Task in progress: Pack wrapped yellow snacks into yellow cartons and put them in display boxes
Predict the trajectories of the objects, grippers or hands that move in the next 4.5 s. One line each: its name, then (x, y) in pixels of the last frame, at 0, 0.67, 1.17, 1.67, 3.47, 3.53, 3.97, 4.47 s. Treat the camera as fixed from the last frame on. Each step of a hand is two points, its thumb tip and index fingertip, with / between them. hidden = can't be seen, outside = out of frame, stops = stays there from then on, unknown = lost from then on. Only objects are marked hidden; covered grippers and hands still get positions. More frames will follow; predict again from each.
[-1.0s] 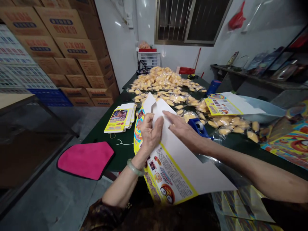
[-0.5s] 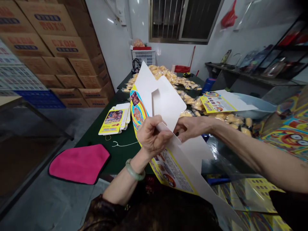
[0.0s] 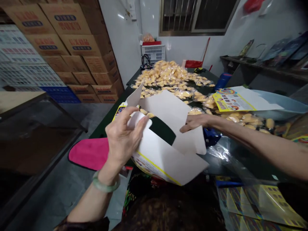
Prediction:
colorful display box with white interior: (161, 138) (156, 145) (148, 136) (152, 162) (161, 182) (161, 183) (162, 176) (161, 181)
left hand: (148, 118)/(140, 111) (139, 132)/(130, 138) (144, 133)/(134, 138) (98, 136)/(102, 122) unknown
right hand: (180, 132)/(178, 134) (189, 143)/(185, 127) (164, 133)/(166, 121) (169, 152)/(169, 136) (174, 178)/(179, 147) (174, 179)/(178, 148) (178, 168)/(194, 143) (168, 194)/(164, 195)

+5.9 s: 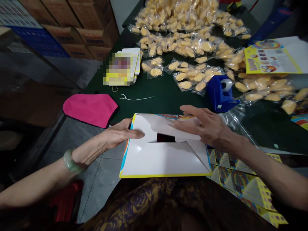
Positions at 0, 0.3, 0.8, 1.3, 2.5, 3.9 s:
colorful display box with white interior: (166, 146) (166, 146) (166, 148) (165, 149) (172, 153) (159, 91)
left hand: (147, 137)/(150, 131) (146, 133)/(142, 110) (155, 122)/(157, 117) (151, 126)/(152, 123) (152, 119)/(153, 105) (160, 100)/(162, 102)
right hand: (196, 125)/(173, 124) (188, 138)/(175, 120) (189, 117)/(173, 113) (186, 129)/(164, 122) (211, 127)/(200, 114) (177, 98)/(175, 103)

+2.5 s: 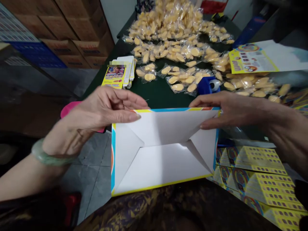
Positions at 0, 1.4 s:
colorful display box with white interior: (165, 149) (154, 95)
left hand: (144, 118)/(145, 106) (155, 102)/(157, 105)
right hand: (199, 122)/(190, 112) (171, 100)/(169, 104)

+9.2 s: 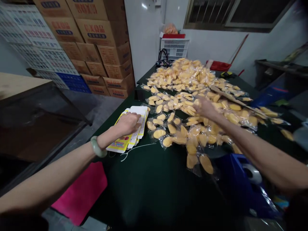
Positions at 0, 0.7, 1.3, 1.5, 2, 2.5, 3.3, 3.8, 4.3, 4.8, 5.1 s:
small yellow printed carton: (125, 130) (126, 137) (129, 198) (183, 213) outside outside outside outside outside outside outside
left hand: (138, 123)/(136, 119) (138, 125)/(133, 106) (156, 151)/(154, 131) (176, 217)/(169, 161) outside (189, 215)/(179, 190) (176, 215)/(167, 182) (169, 198)/(169, 171) (161, 186)/(162, 190) (174, 213)/(178, 204) (169, 206)/(176, 203)
right hand: (191, 106)/(195, 99) (145, 118)/(144, 114) (156, 161)/(160, 156) (170, 219)/(173, 221) outside outside outside/(215, 214) outside/(223, 211) (211, 218)/(202, 207) (209, 225)/(202, 209) (204, 213)/(199, 209)

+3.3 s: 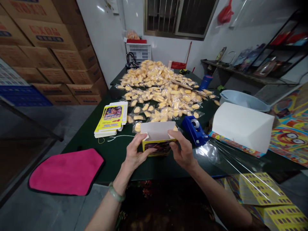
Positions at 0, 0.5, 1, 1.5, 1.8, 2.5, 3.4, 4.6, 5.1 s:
small yellow printed carton: (158, 141) (158, 140) (153, 143) (152, 144) (150, 147) (155, 145) (154, 143) (152, 148) (153, 148)
left hand: (154, 149)/(146, 135) (146, 135)/(145, 125) (141, 132)/(142, 134) (148, 136)/(150, 134) (146, 136)/(150, 136) (153, 140)/(149, 135) (153, 140)/(149, 135) (156, 144)/(151, 143) (156, 145)/(153, 142)
right hand: (172, 142)/(168, 133) (171, 139)/(170, 129) (168, 137)/(163, 134) (165, 137)/(163, 134) (165, 137)/(162, 136) (179, 135)/(180, 127) (206, 132)/(211, 137) (160, 148)/(176, 124) (157, 141)/(168, 126)

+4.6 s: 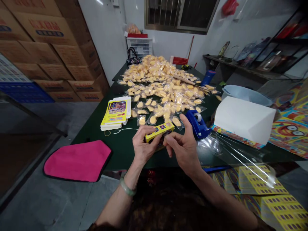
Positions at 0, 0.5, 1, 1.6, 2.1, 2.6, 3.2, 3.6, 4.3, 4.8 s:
small yellow printed carton: (159, 136) (160, 135) (152, 136) (156, 141) (146, 134) (145, 131) (149, 136) (149, 136) (149, 135) (147, 132)
clear packet of yellow snacks: hidden hidden hidden (174, 117) (167, 115) (180, 100) (171, 115) (165, 118) (161, 115) (159, 115)
left hand: (161, 134)/(157, 132) (161, 134)/(159, 131) (144, 123)/(144, 121) (163, 154)/(151, 127) (153, 145)/(137, 123) (151, 140)/(146, 119) (157, 143)/(154, 122) (158, 142)/(150, 122) (159, 142)/(154, 121) (157, 137)/(149, 120)
right hand: (167, 135)/(180, 115) (163, 130)/(172, 117) (168, 151)/(167, 135) (172, 128)/(173, 140) (168, 122)/(167, 118) (184, 100)/(182, 99) (171, 113)/(175, 116) (168, 114)/(172, 116) (160, 105)/(156, 102) (160, 111)/(156, 103)

